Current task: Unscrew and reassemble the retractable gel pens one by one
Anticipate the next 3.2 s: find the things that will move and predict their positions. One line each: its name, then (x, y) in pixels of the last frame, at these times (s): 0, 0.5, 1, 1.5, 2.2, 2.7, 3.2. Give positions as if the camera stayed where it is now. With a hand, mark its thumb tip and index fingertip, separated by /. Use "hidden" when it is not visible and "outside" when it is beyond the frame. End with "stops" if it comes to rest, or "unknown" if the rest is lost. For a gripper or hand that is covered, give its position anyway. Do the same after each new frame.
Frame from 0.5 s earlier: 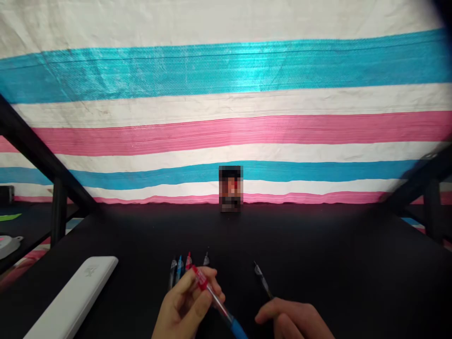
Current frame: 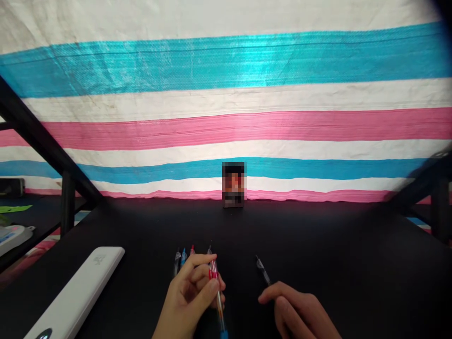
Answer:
red gel pen with blue grip: (219, 301) (210, 303) (207, 304) (212, 291) (214, 267) stops
black gel pen with gray grip: (266, 277) (266, 277) (266, 277) (266, 277) (266, 277) (256, 285) (252, 289)
left hand: (219, 274)/(218, 260) (210, 261)/(206, 248) (210, 259)/(205, 245) (218, 250)/(216, 235) (254, 283)/(265, 270) (241, 292)/(250, 281) (233, 298)/(243, 293)

